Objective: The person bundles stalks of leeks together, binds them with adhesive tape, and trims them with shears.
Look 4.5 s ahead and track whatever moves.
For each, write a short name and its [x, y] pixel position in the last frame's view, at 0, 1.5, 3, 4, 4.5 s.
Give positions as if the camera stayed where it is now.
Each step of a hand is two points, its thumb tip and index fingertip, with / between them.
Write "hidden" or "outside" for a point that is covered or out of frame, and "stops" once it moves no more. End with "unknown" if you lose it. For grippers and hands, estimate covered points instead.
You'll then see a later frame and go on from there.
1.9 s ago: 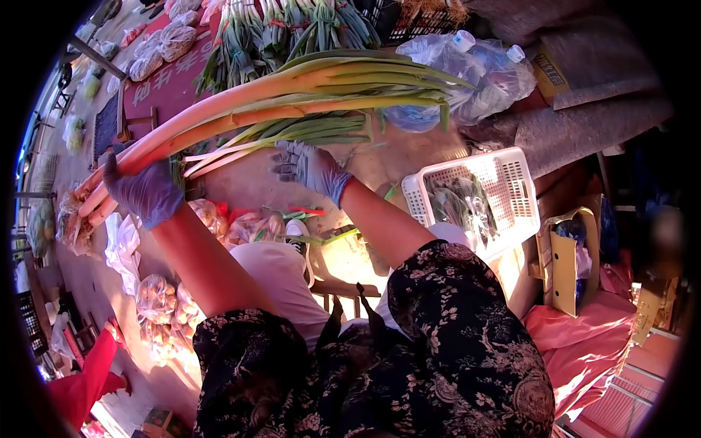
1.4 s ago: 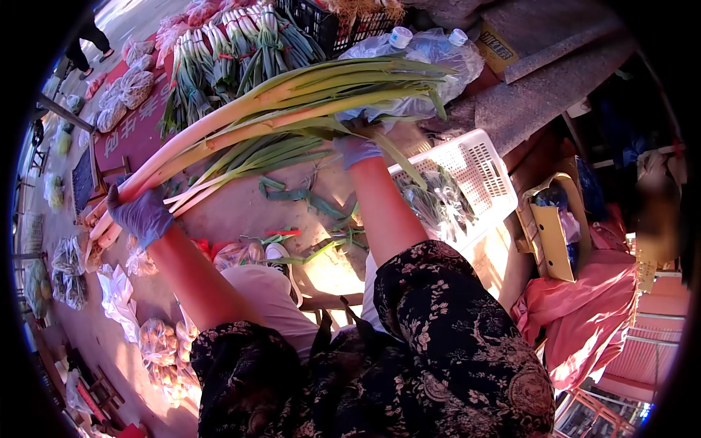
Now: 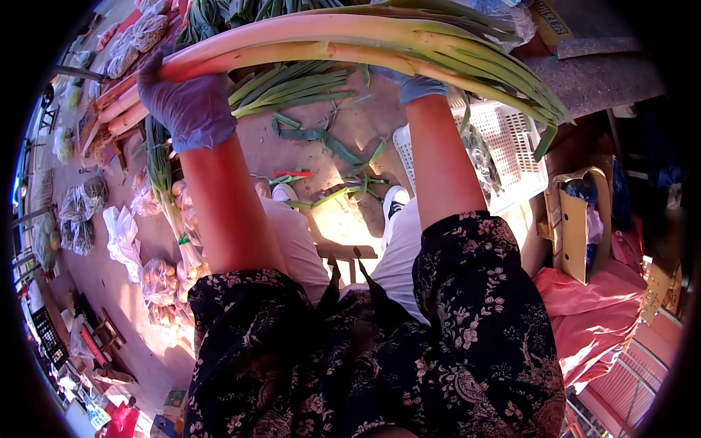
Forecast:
bunch of leeks: [323, 39] [284, 151] [290, 168] [312, 165] [316, 165]
roll of green tape: hidden [214, 226] [221, 229] [225, 166] [242, 179]
left hand: [152, 58]/[164, 51] [260, 143]/[268, 138] [222, 222]/[225, 223] [231, 162]/[236, 163] [241, 172]/[246, 174]
right hand: [430, 27]/[410, 16] [264, 162]/[262, 147] [260, 178]/[264, 165] [263, 183]/[267, 169] [263, 185]/[269, 173]

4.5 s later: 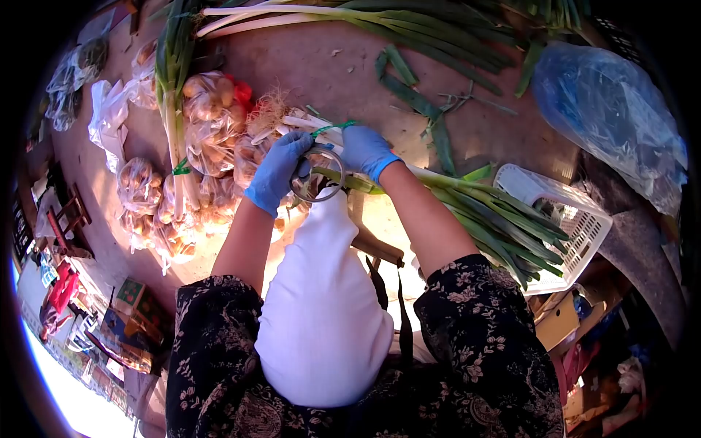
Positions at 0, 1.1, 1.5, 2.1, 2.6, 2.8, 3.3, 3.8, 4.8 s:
bunch of leeks: [422, 181] [421, 174] [425, 176] [426, 178] [420, 186] [402, 189] [394, 178] [400, 184] [402, 178]
roll of green tape: [318, 175] [311, 174] [301, 183] [301, 186] [336, 114] [328, 115] [332, 105] [320, 94] [363, 66]
left hand: [310, 137]/[318, 141] [311, 146]/[315, 145] [319, 138]/[313, 127] [313, 153]/[302, 128] [316, 135]/[326, 128] [313, 139]/[321, 131] [318, 128]/[327, 120] [326, 139]/[333, 127] [323, 123]/[331, 116]
right hand: [332, 161]/[346, 142] [336, 150]/[339, 116] [336, 155]/[336, 119] [332, 165]/[332, 123] [324, 167]/[329, 121] [356, 116]/[357, 104] [349, 67]/[338, 66] outside [364, 45]/[350, 43]

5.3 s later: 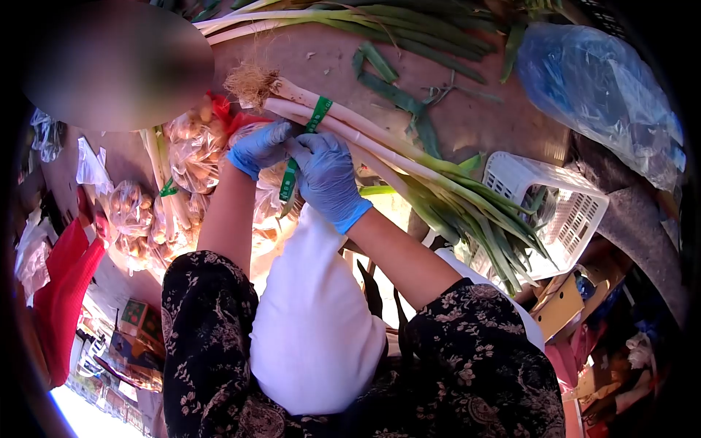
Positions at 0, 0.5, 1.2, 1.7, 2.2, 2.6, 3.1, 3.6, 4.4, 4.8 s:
bunch of leeks: [405, 166] [421, 164] [396, 182] [386, 179] [378, 86] [385, 94] [377, 96] stops
roll of green tape: [289, 180] [282, 156] [286, 192] [261, 176] [255, 137] [274, 142] [289, 154] [276, 161] [270, 190] [267, 181]
green-handled shears: hidden hidden hidden hidden [434, 191] [434, 191] [432, 193] [362, 176] [283, 145] [286, 124]
left hand: [283, 125]/[316, 122] [316, 123]/[318, 113] [286, 160]/[282, 151] [249, 142]/[244, 160] [256, 114]/[260, 118] [272, 124]/[280, 126] [277, 132]/[283, 140] [269, 139]/[278, 145] [270, 160]/[277, 167] [259, 153]/[268, 157]
right hand: [301, 161]/[290, 142] [369, 156]/[385, 124] [383, 216]/[384, 155] [373, 179]/[354, 152] [381, 62]/[383, 48] [478, 183]/[473, 180] [433, 200]/[438, 191] [373, 184]/[354, 164] [294, 158]/[296, 145] [286, 135]/[287, 130]

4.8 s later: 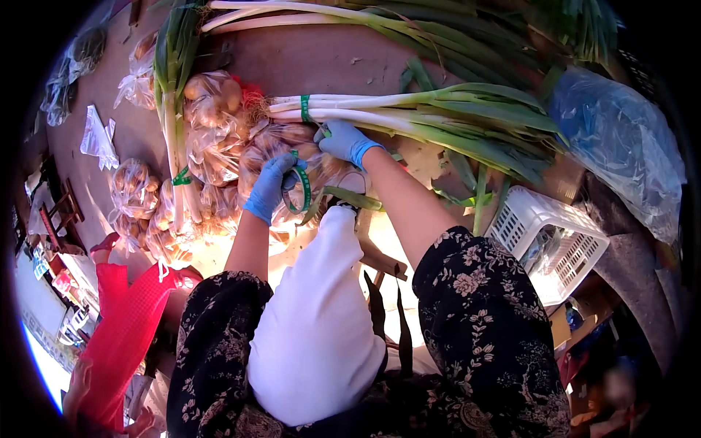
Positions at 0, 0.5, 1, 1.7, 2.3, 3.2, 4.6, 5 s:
bunch of leeks: [411, 114] [411, 114] [454, 121] [464, 123] [464, 123] [464, 123] [479, 133] [469, 134]
roll of green tape: [296, 188] [392, 147] [451, 127] [491, 138] [470, 165] [521, 94] [484, 93] [492, 95]
green-handled shears: [324, 131] [449, 201] [472, 221] [472, 221] [472, 221] hidden hidden hidden
left hand: [291, 157]/[300, 163] [410, 123]/[412, 126] [481, 115]/[477, 117] [510, 122]/[510, 124] [500, 153]/[489, 160] [523, 94]/[526, 86] [502, 123]/[486, 114] [491, 118]/[482, 119]
right hand: [320, 140]/[319, 135] [436, 200]/[448, 195] [507, 170]/[485, 154] [515, 169]/[508, 160] [505, 153]/[505, 153] [491, 170]/[483, 165] [495, 158]/[491, 153] [484, 158]/[482, 152]

